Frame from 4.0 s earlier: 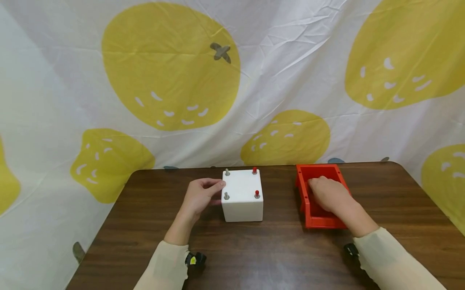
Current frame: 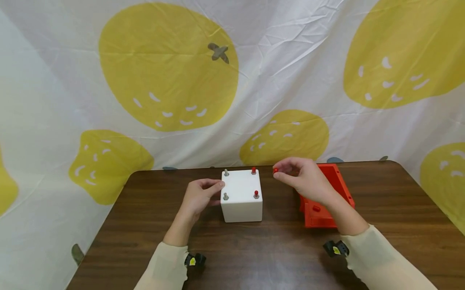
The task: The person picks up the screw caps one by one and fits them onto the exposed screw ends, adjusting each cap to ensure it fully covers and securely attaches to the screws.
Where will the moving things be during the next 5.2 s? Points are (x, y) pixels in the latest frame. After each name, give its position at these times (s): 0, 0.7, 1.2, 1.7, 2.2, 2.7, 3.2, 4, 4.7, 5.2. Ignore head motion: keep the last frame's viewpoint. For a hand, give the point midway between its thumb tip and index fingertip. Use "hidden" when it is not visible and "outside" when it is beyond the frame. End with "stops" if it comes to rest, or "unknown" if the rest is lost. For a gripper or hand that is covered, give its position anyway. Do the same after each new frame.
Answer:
small red screw cap: (276, 170) (258, 174) (245, 178) (235, 182) (228, 187) (226, 190) (225, 193) stops
right hand: (274, 172) (258, 175) (246, 178) (237, 182) (231, 188) (228, 191) (228, 194) (229, 195) (229, 195) (234, 187)

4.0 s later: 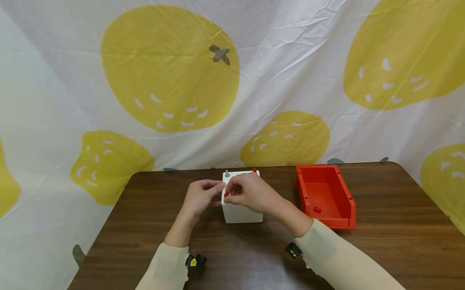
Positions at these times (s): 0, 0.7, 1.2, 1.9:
right hand: (229, 196) (230, 196) (235, 188) (256, 178)

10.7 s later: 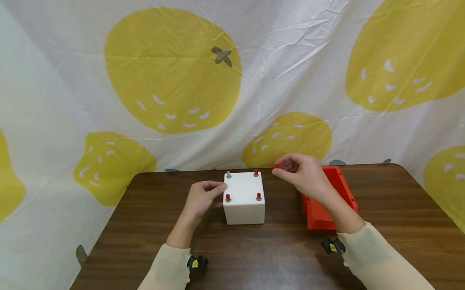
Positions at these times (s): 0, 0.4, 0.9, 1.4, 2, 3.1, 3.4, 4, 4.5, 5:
small red screw cap: (276, 166) (267, 164) (254, 162) (242, 164) (233, 166) (228, 169) stops
right hand: (275, 169) (266, 166) (254, 165) (242, 166) (235, 167) (230, 171) stops

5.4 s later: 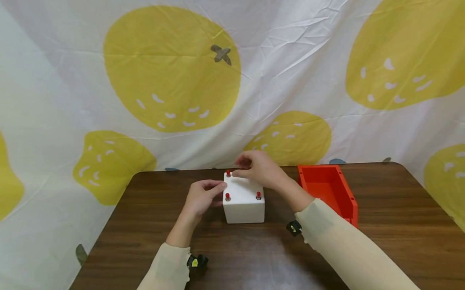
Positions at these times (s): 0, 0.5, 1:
right hand: (237, 169) (248, 167) (265, 170)

